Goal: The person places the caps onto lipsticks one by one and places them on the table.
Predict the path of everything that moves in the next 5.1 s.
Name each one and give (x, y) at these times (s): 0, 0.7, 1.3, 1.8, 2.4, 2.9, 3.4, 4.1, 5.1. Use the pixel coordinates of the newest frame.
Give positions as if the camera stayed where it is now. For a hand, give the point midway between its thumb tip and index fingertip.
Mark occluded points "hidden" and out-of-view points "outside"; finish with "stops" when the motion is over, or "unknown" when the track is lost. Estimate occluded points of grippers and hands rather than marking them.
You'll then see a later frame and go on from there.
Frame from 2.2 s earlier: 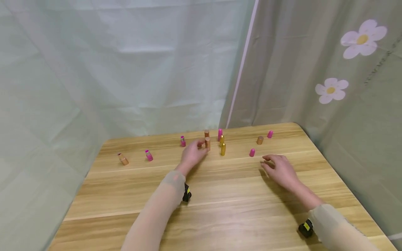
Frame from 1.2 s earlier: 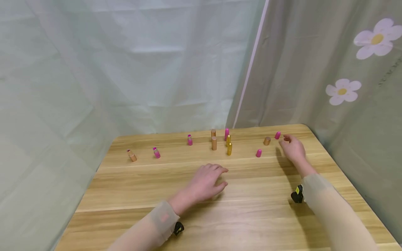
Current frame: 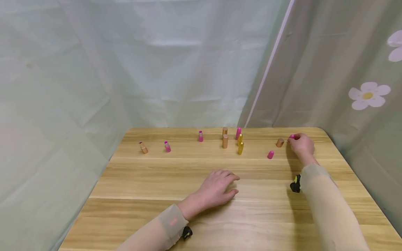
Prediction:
pink lipstick cap: (292, 137) (302, 141) (309, 150) (300, 158) (294, 160) (294, 160) (293, 161) (289, 162) (286, 161)
pink lipstick base: (167, 147) (167, 147) (167, 147) (167, 147) (167, 147) (167, 147) (167, 146) (167, 147) (182, 154)
left hand: (232, 185) (229, 186) (219, 182) (181, 166) (151, 153) (154, 148) (159, 148) (161, 150) (174, 157)
right hand: (285, 138) (294, 141) (299, 148) (293, 158) (287, 159) (287, 159) (286, 161) (282, 161) (277, 161)

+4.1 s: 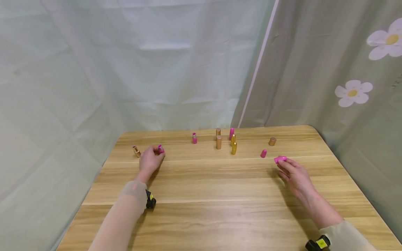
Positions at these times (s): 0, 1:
pink lipstick base: (161, 150) (175, 156)
left hand: (155, 152) (168, 160)

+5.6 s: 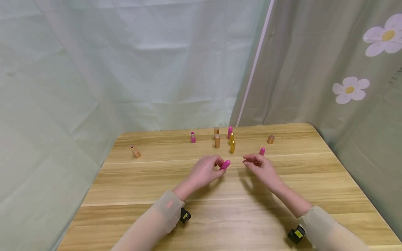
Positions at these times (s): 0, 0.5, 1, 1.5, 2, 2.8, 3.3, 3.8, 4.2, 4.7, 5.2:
pink lipstick cap: (227, 163) (235, 157) (234, 156) (234, 153) stops
pink lipstick base: (223, 167) (233, 162) (233, 161) stops
rose-gold lipstick cap: (271, 139) (271, 139) (271, 139) (271, 139) (271, 139) (271, 139) (271, 139) (270, 139) (271, 138) (275, 140) (264, 151)
left hand: (219, 169) (227, 163) (227, 161) (228, 158) (227, 158) (231, 172) (246, 189) (246, 193) (245, 192) (240, 189) (229, 185)
right hand: (238, 160) (257, 161) (258, 162) (258, 162) (260, 161) (273, 146) (270, 141) (265, 139) (266, 139) (269, 141) (259, 151)

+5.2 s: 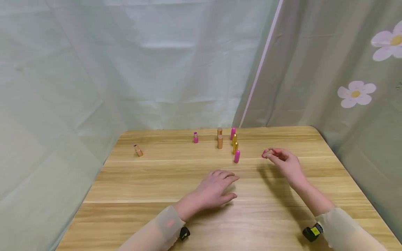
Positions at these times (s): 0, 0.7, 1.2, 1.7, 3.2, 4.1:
rose-gold lipstick cap: (268, 153) (259, 164) (262, 164) (260, 165) (261, 168) (263, 166)
rose-gold lipstick base: (138, 151) (138, 151) (138, 151) (138, 151) (137, 150) (152, 150)
left hand: (231, 186) (216, 182) (176, 161) (125, 147) (132, 153) (146, 152)
right hand: (263, 153) (252, 165) (256, 165) (253, 166) (254, 169) (256, 168)

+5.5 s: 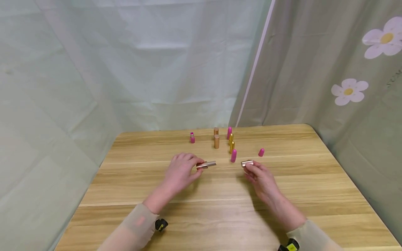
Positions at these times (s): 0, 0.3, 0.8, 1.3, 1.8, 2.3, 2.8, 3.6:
rose-gold lipstick cap: (247, 163) (242, 163) (234, 166) (230, 167) (227, 168) (223, 169) (217, 156) (218, 148)
rose-gold lipstick base: (206, 165) (215, 166) (219, 168) (218, 170) (218, 172) (218, 171) (215, 161) (218, 154)
left hand: (196, 167) (204, 168) (210, 170) (212, 172) (214, 174) (213, 173) (210, 160) (211, 153)
right hand: (240, 164) (235, 164) (227, 166) (223, 168) (222, 169) (220, 170) (233, 168) (242, 168)

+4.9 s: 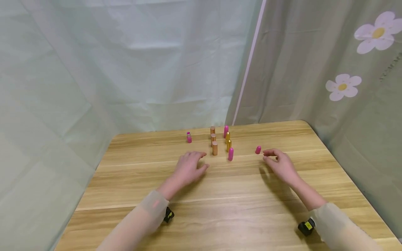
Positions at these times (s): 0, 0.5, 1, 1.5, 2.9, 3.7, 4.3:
pink lipstick cap: (258, 150) (258, 150) (258, 150) (259, 149) (261, 151) (261, 158) (260, 159)
left hand: (201, 160) (211, 173) (229, 188) (232, 190) (216, 184) (179, 151) (179, 140)
right hand: (258, 155) (262, 149) (254, 149) (252, 150) (253, 151) (253, 159) (252, 160)

